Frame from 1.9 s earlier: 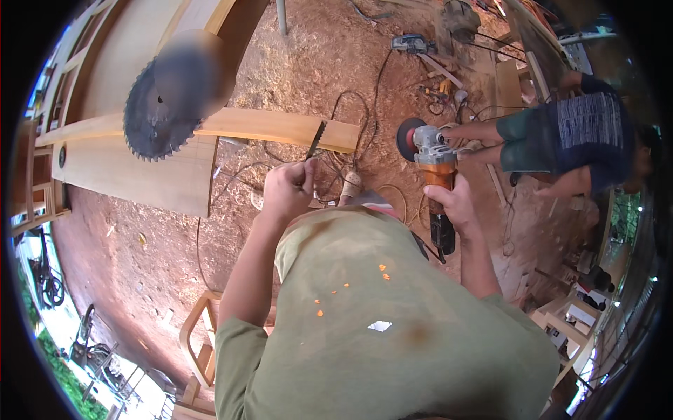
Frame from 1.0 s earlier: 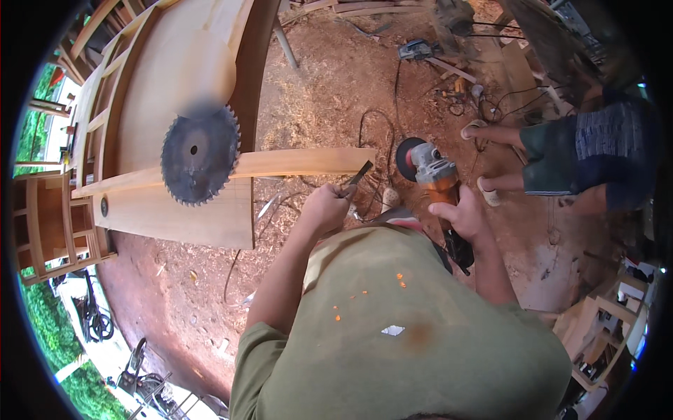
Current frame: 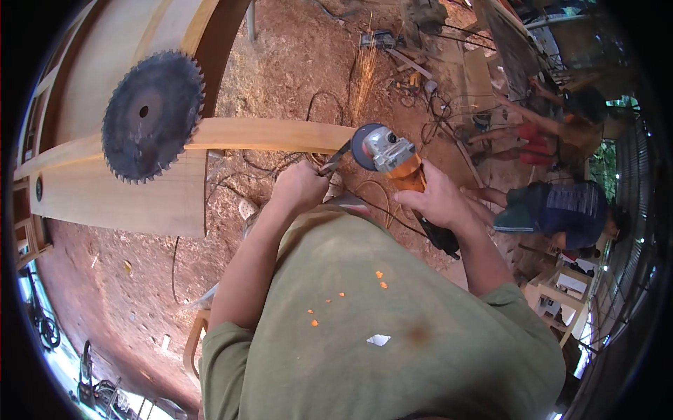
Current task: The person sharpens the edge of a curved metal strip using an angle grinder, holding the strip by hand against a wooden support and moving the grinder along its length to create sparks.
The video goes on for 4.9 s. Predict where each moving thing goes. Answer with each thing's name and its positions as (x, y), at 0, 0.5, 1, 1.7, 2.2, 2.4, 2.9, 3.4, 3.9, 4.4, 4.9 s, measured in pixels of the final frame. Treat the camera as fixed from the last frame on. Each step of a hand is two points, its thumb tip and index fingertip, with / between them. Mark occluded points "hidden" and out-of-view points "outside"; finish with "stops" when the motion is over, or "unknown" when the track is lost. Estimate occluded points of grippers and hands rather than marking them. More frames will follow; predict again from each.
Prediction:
orange and black angle grinder: (405, 172) (405, 172) (407, 171) (434, 173) (428, 135) (426, 136) (427, 147) (427, 160) (419, 175) (419, 173) (427, 175)
long curved metal strip: (333, 161) (334, 161) (333, 161) (237, 176) (217, 290) (220, 309) (219, 285) (264, 231) (340, 140) (291, 216) (304, 225)
left hand: (324, 173)/(311, 185) (330, 172)/(313, 185) (329, 173)/(313, 187) (223, 202)/(238, 225) (210, 335)/(235, 316) (213, 357)/(237, 338) (213, 327)/(237, 316) (336, 161)/(315, 184) (335, 145)/(316, 172) (331, 148)/(321, 175) (358, 163)/(345, 185)
right hand: (401, 195)/(410, 171) (402, 193)/(408, 166) (404, 192)/(411, 168) (439, 170)/(427, 171) (433, 136)/(419, 133) (429, 132)/(415, 128) (430, 145)/(416, 140) (433, 156)/(417, 154) (429, 163)/(408, 161) (418, 165)/(408, 166) (427, 168)/(415, 168)

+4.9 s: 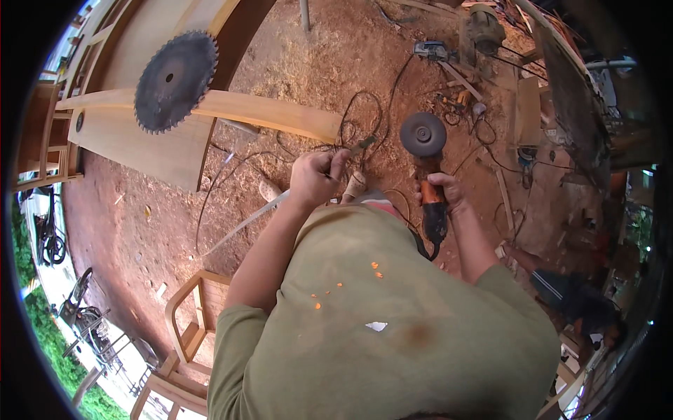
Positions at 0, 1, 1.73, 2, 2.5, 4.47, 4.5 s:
orange and black angle grinder: (431, 187) (418, 199) stops
left hand: (345, 154)/(328, 174) (355, 166)/(336, 183) stops
right hand: (431, 179)/(420, 177) (423, 197)/(399, 180) stops

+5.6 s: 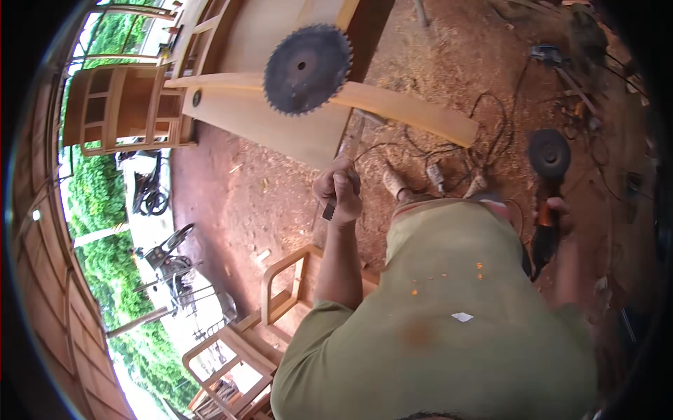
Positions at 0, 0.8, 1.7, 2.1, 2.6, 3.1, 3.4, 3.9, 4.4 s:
orange and black angle grinder: (547, 202) (541, 207) (528, 205) (517, 188) (516, 192) stops
long curved metal strip: (352, 147) (336, 168) (372, 189) (369, 189) (381, 191) stops
left hand: (336, 175)/(351, 189) (293, 218)/(321, 216) (450, 159)/(423, 175) (449, 149)/(422, 170) (464, 152)/(435, 172) (466, 158)/(437, 174) (467, 161)/(437, 176) (464, 156)/(436, 173) (466, 155)/(437, 171)
right hand: (550, 201)/(538, 195) (545, 202)/(533, 196) (536, 201)/(518, 186) (523, 185)/(501, 177) (522, 190)/(500, 181) (526, 194)/(504, 179) (524, 196)/(503, 185) (526, 197)/(501, 181) (525, 199)/(497, 179)

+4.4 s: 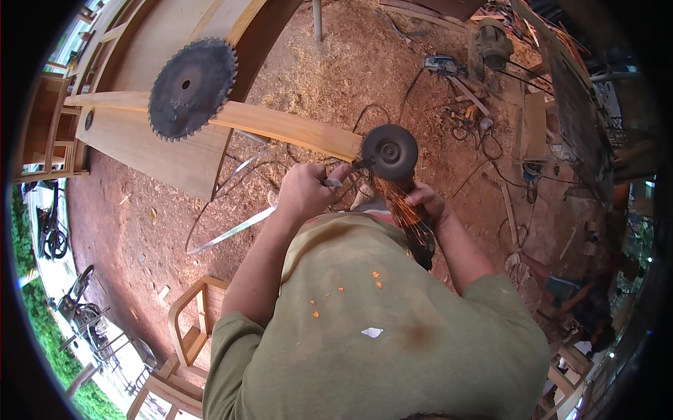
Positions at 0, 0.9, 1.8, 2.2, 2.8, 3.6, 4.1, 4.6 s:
orange and black angle grinder: (404, 201) (405, 202) (406, 201) (406, 201) (405, 200) (427, 188) (433, 188) (437, 191)
long curved metal strip: (262, 215) (261, 217) (260, 216) (260, 214) (261, 213) (175, 251) (185, 211) (191, 204)
left hand: (347, 170)/(317, 190) (342, 171)/(314, 192) (342, 171)/(313, 192) (343, 171)/(314, 191) (345, 173)/(316, 192) (180, 220)/(203, 226) (131, 276)/(169, 270) (139, 260)/(176, 258)
right hand: (414, 204)/(382, 189) (412, 202)/(386, 189) (413, 201)/(391, 193) (415, 199)/(384, 181) (413, 198)/(390, 188) (434, 186)/(412, 181) (442, 180)/(419, 174) (446, 181)/(423, 176)

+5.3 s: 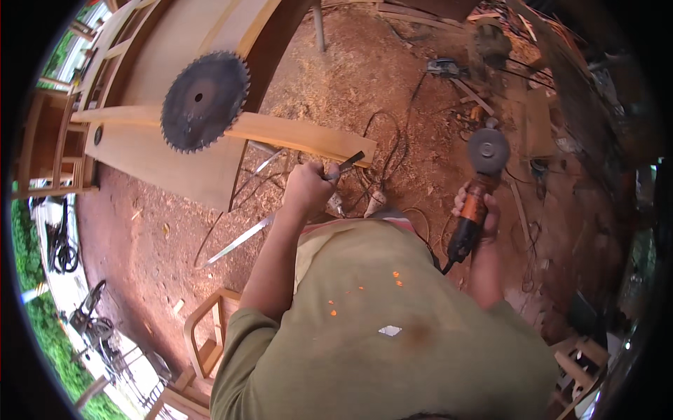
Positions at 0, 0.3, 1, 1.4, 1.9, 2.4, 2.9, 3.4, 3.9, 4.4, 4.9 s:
orange and black angle grinder: (475, 199) (458, 212) (426, 181) (426, 183) (416, 194) (415, 197) (412, 192) (413, 196) (412, 191) (415, 181) (413, 181)
long curved metal strip: (258, 228) (252, 214) (257, 207) (258, 222) (255, 203) (253, 200) (251, 201) (252, 200) (252, 201) (252, 200) (250, 193)
left hand: (336, 164)/(321, 183) (336, 170)/(322, 179) (338, 167)/(327, 170) (343, 171)/(333, 178) (338, 169)/(336, 171) (350, 162)/(333, 173) (349, 164)/(334, 175) (351, 163)/(332, 174) (351, 162)/(332, 173) (345, 165)/(333, 172) (339, 166)/(330, 168)
right hand: (490, 199)/(468, 185) (469, 212)/(449, 201) (414, 196)/(425, 175) (413, 196)/(429, 175) (405, 208)/(425, 192) (402, 211)/(424, 194) (398, 206)/(420, 188) (399, 209)/(422, 190) (398, 203)/(423, 186) (401, 193)/(427, 179) (399, 194)/(424, 177)

